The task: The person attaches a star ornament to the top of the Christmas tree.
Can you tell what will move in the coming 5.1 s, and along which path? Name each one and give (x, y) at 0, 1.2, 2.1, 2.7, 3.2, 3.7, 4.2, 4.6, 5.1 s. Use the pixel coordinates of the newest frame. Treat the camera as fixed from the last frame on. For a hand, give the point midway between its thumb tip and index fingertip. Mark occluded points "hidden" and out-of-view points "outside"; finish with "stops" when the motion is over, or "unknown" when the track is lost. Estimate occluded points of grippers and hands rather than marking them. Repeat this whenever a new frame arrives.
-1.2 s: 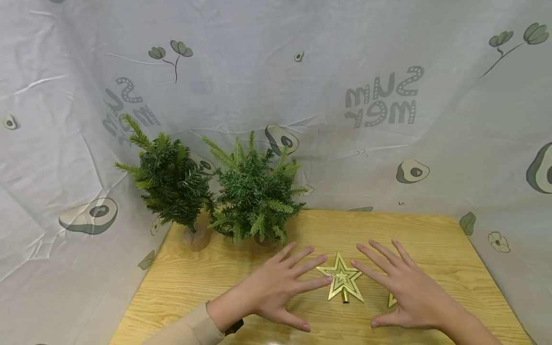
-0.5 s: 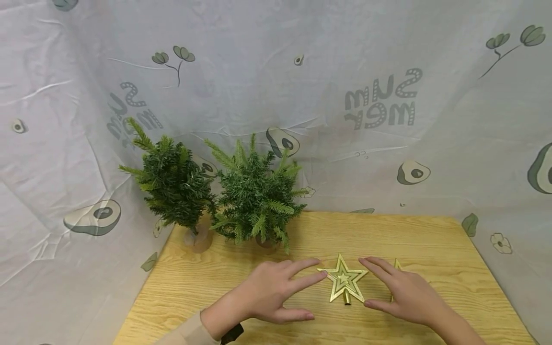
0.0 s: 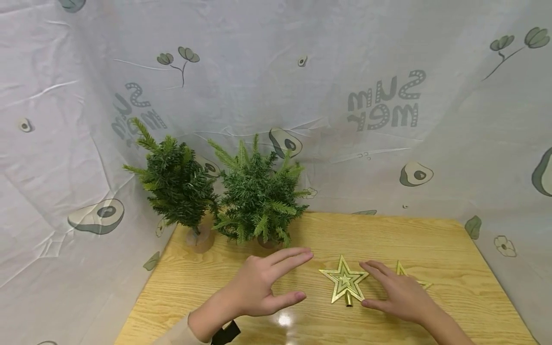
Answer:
gold star tree topper: (345, 280) (346, 283) (350, 290) (350, 289) (350, 287) (352, 290) (353, 286) (355, 280) (361, 275)
left hand: (314, 273) (264, 197) (252, 163) (254, 157) (257, 158) (261, 159) stops
right hand: (365, 283) (365, 290) (370, 295) (364, 293) (360, 300) (365, 298) (368, 288) (374, 280) (382, 272)

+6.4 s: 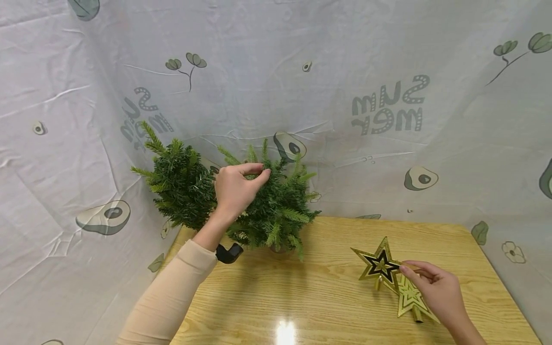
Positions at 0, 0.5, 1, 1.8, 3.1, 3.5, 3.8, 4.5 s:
gold star tree topper: (381, 265) (386, 264) (387, 264) (389, 267) (392, 266) (394, 267) stops
wide bushy mini Christmas tree: (272, 204) (285, 206) (305, 208) (326, 209) stops
left hand: (273, 167) (288, 168) (308, 171) (332, 171) (334, 167) (311, 163) (299, 168) (297, 179)
right hand: (407, 264) (413, 264) (414, 265) (416, 266) (419, 266) (420, 266) stops

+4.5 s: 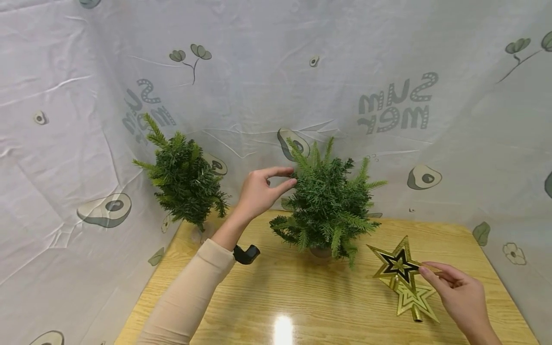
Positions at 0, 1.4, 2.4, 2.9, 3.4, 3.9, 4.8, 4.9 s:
gold star tree topper: (399, 265) (420, 245) (420, 214) (415, 190) (390, 159) (369, 140) (340, 138) (341, 138)
right hand: (426, 265) (452, 244) (459, 209) (456, 183) (428, 155) (402, 133) (370, 130) (369, 131)

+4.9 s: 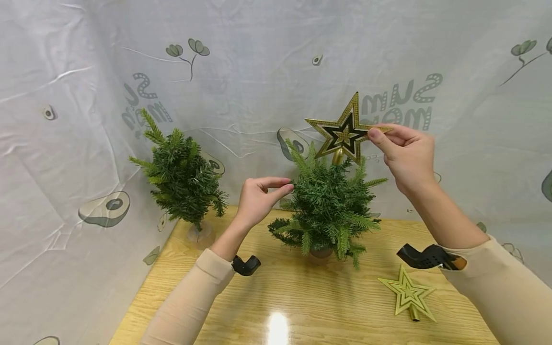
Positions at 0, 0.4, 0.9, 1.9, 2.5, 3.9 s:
narrow mini Christmas tree: (184, 180) (184, 180) (184, 180) (184, 180) (184, 180) (191, 170)
left hand: (298, 184) (297, 185) (297, 184) (250, 173) (193, 146) (169, 108)
right hand: (374, 130) (369, 136) (369, 139) (386, 164) (383, 190) (378, 194)

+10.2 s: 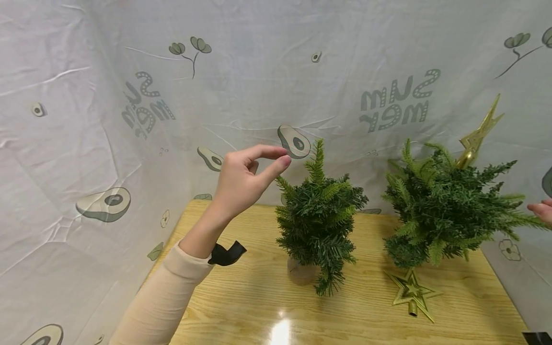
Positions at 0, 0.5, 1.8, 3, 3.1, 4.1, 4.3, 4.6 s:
gold star tree topper: (411, 290) (411, 290) (411, 290) (411, 290) (416, 290) (422, 296) (425, 297) (429, 302)
left hand: (294, 159) (287, 176) (287, 178) (285, 179) (284, 179) (280, 181) (279, 183) (277, 184)

